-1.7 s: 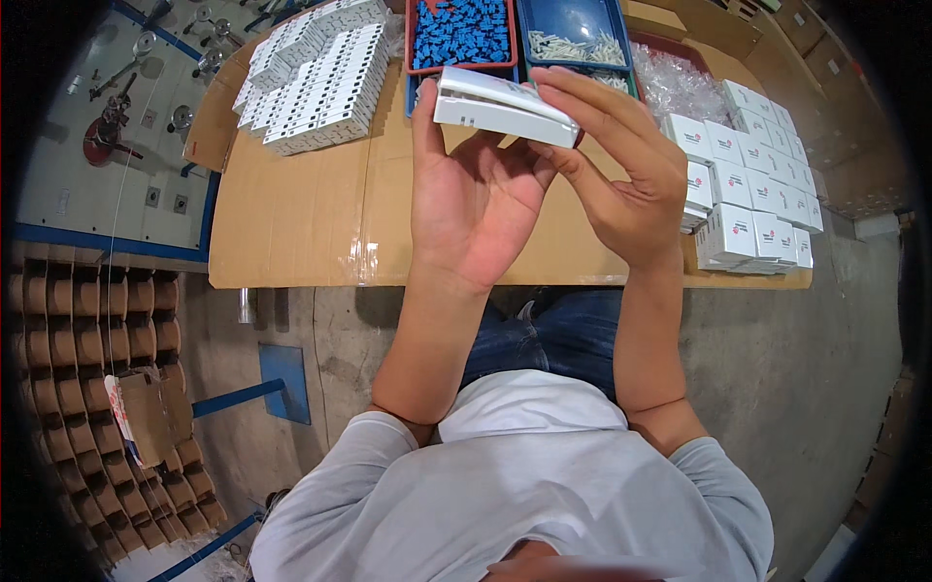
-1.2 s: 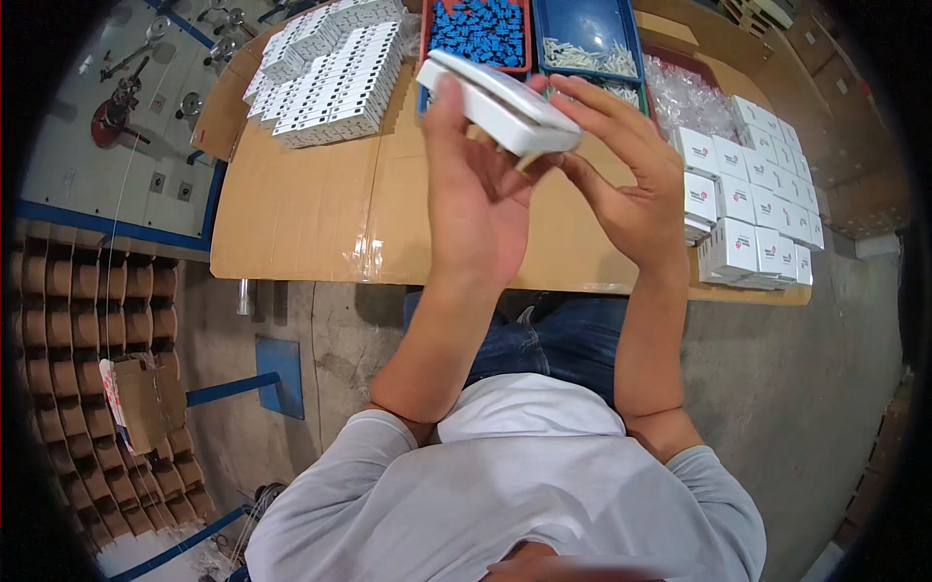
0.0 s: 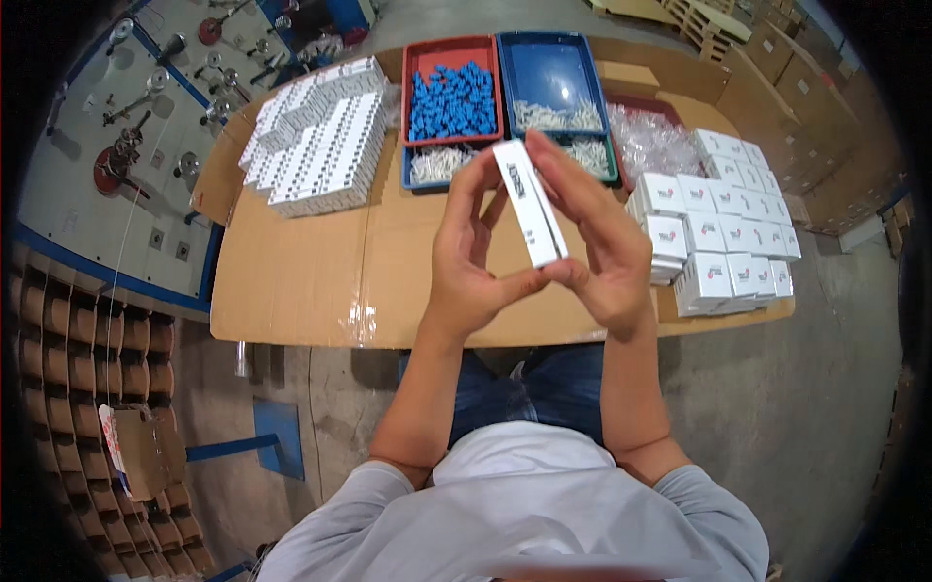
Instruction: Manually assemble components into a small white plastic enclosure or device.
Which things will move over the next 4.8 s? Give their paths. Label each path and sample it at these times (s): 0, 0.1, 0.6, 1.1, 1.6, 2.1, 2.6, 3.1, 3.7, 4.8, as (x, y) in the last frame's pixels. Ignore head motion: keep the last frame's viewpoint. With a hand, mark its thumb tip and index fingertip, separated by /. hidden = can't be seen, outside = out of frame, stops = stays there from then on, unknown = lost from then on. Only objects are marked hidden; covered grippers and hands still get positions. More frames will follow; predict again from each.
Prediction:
white plastic enclosure base: (527, 204) (525, 209) (513, 207) (516, 208) (484, 203) (496, 220) (499, 227) (512, 233) (496, 252) (498, 241)
white square enclosure cover: (548, 198) (548, 205) (541, 200) (544, 199) (502, 186) (516, 200) (506, 205) (508, 205) (511, 230) (506, 225)
left hand: (558, 276)/(491, 150) (556, 278)/(478, 151) (549, 273)/(484, 160) (554, 269)/(488, 163) (462, 178)/(477, 158) (462, 182)/(511, 172) (465, 192)/(513, 184) (483, 197)/(530, 194) (429, 209)/(509, 197) (454, 213)/(533, 213)
right hand: (548, 275)/(544, 158) (548, 286)/(539, 168) (547, 237)/(533, 171) (551, 229)/(538, 170) (521, 258)/(528, 151) (504, 252)/(509, 171) (508, 232)/(508, 190) (521, 222)/(518, 199) (523, 287)/(513, 204) (527, 239)/(511, 219)

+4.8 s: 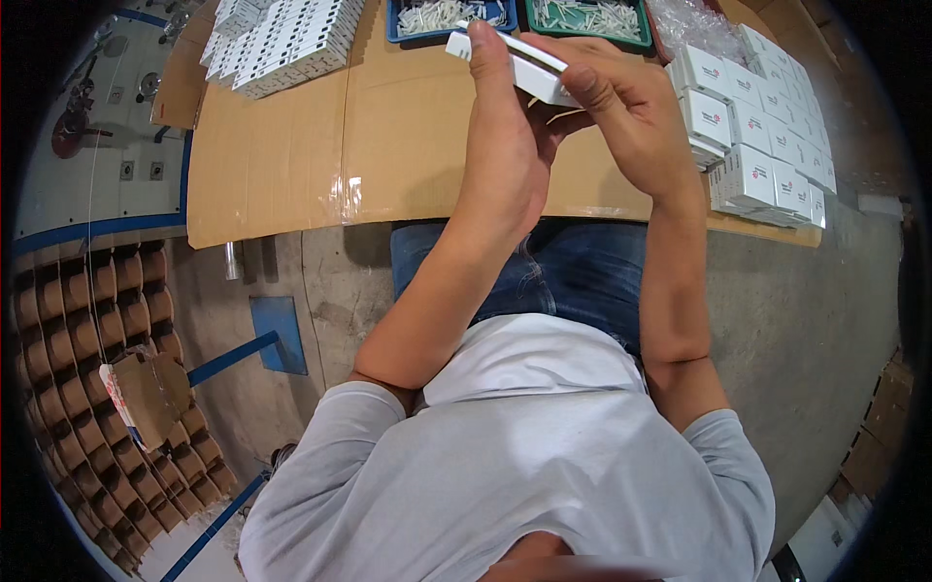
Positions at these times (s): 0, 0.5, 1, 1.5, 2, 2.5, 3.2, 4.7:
white plastic enclosure base: (518, 74) (519, 68) (569, 70) (566, 47) (529, 53) (518, 54) (504, 57) (524, 75)
white square enclosure cover: (530, 54) (531, 48) (589, 69) (587, 53) (550, 56) (544, 64) (539, 64) (546, 78)
left hand: (454, 32)/(567, 45) (464, 31)/(555, 32) (580, 137)/(565, 20) (513, 84)/(485, 49) (537, 66)/(546, 44) (514, 73)/(552, 56) (505, 75)/(534, 54) (552, 99)/(518, 53)
right hand: (562, 72)/(535, 51) (566, 68)/(532, 43) (581, 76)/(565, 16) (552, 137)/(569, 20) (543, 122)/(547, 25) (549, 119)/(539, 35) (548, 109)/(543, 39) (550, 125)/(546, 59)

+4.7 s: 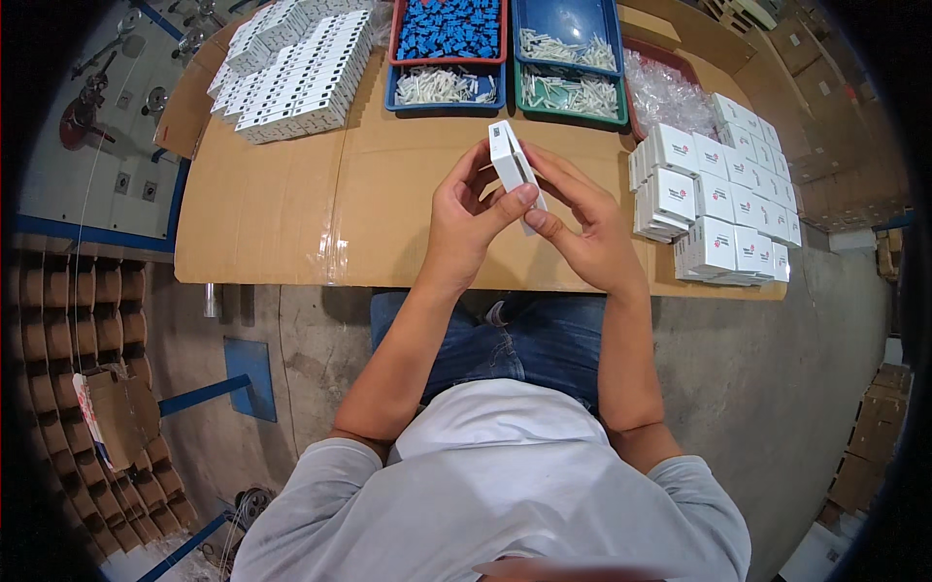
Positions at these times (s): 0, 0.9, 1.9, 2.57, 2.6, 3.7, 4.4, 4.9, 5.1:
white plastic enclosure base: (508, 172) (509, 175) (475, 189) stops
white square enclosure cover: (527, 172) (553, 153) (542, 193) (549, 183) stops
left hand: (531, 190)/(504, 141) (501, 184)/(500, 155) (477, 218)/(439, 171) (482, 221)/(438, 172) (482, 222)/(438, 172) (477, 242)/(438, 186) (482, 243)/(439, 191) (481, 241)/(436, 187) (485, 236)/(438, 181)
right hand: (528, 214)/(529, 151) (577, 170)/(560, 180) (543, 215)/(548, 197) (546, 208)/(561, 184) (547, 208)/(562, 184) (679, 91)/(675, 82) (673, 95)/(673, 91) (686, 69)/(693, 70) (700, 68)/(704, 65)

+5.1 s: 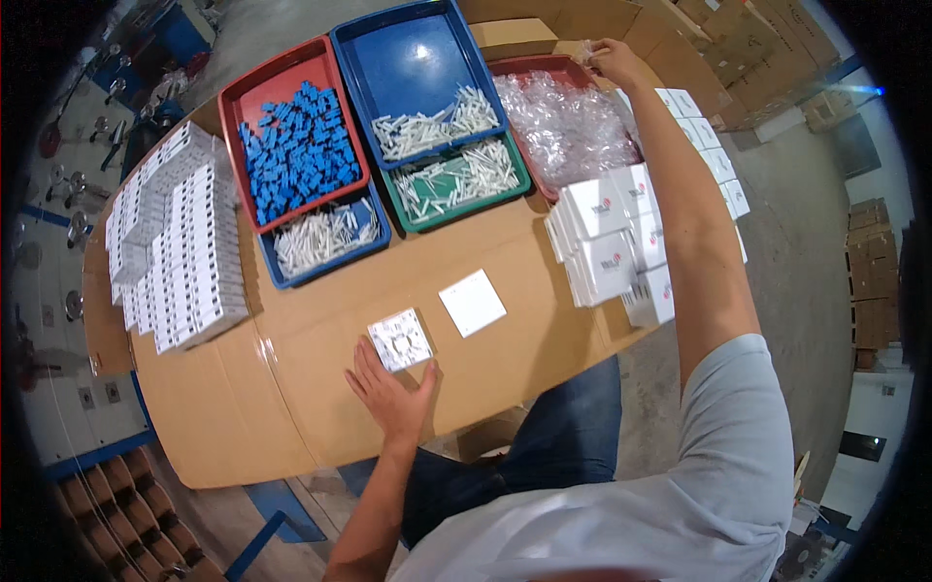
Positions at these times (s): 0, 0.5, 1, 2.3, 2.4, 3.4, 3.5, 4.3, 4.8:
small clear plastic bag: (585, 55) (590, 183) (474, 389) (441, 376) (439, 375) (447, 389) (446, 392) (445, 393) (458, 400)
left hand: (431, 368)/(363, 341) (408, 366)/(382, 351) (455, 395)/(459, 387) (447, 387)/(441, 383) (445, 386)/(440, 380) (435, 395)/(445, 385) (429, 392)/(439, 381) (435, 407)/(401, 382) (461, 411)/(442, 389)
right hand: (587, 59)/(589, 53) (580, 188)/(583, 184) (493, 396)/(489, 382) (454, 379)/(450, 372) (453, 385)/(449, 375) (465, 384)/(451, 374) (463, 388)/(449, 375) (467, 381)/(460, 375) (461, 401)/(447, 396)

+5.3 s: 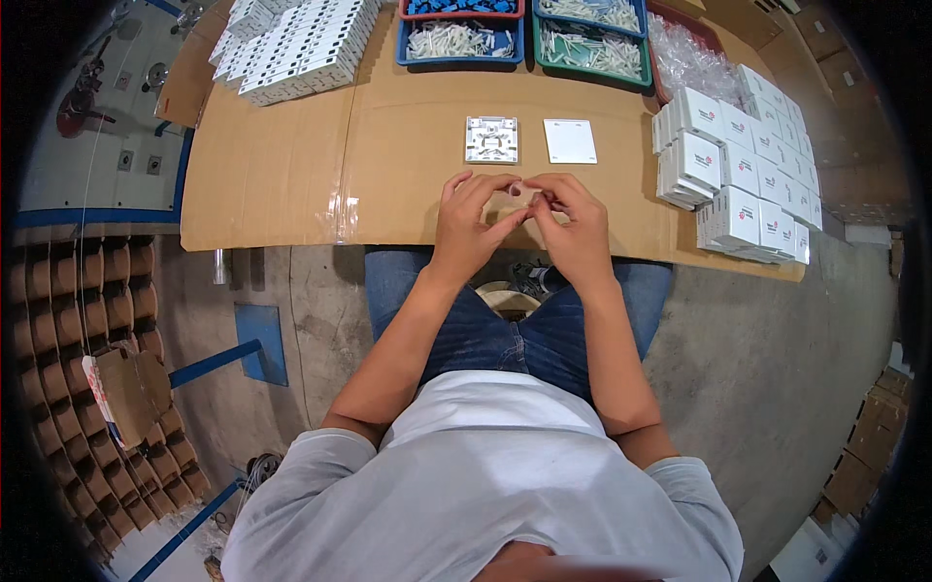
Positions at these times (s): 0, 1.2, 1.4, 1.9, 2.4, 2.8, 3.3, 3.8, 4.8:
small clear plastic bag: (524, 198) (484, 171) (488, 172) (487, 181) (493, 192) (498, 196) (499, 199) (499, 196) (493, 170)
left hand: (522, 214)/(515, 182) (452, 166)/(474, 145) (481, 173)/(484, 146) (503, 185)/(493, 165) (507, 194)/(491, 175) (510, 199)/(496, 177) (511, 203)/(497, 181) (515, 200)/(498, 179) (514, 170)/(493, 148)
right hand: (539, 197)/(531, 183) (522, 188)/(499, 198) (520, 192)/(501, 198) (572, 144)/(562, 144) (591, 14)/(596, 22) outside (595, 28)/(598, 20) (605, 18)/(604, 13) (530, 115)/(536, 114)

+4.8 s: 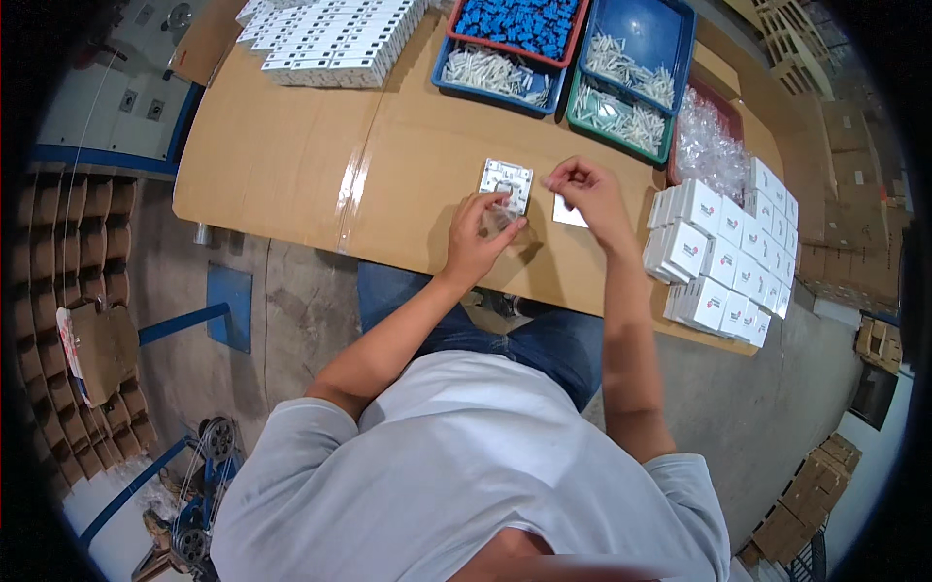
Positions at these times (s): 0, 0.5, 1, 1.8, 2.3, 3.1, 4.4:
small clear plastic bag: (499, 218) (510, 217) (471, 204) (466, 200) (464, 197) (487, 198) (501, 201)
small white plastic piece: (548, 183) (520, 201) (471, 213) hidden hidden hidden hidden
small white plastic piece: hidden hidden hidden hidden (520, 81) (511, 187) (504, 196)
left hand: (519, 223)/(505, 198) (526, 227)/(516, 194) (485, 200)/(471, 180) (482, 197)/(464, 180) (483, 197)/(464, 179) (501, 202)/(487, 179) (512, 206)/(507, 182)
right hand: (548, 179)/(553, 178) (528, 191)/(524, 194) (531, 176)/(530, 183) (487, 89)/(486, 91) (515, 73)/(519, 65) (517, 189)/(514, 180) (511, 185)/(506, 189)

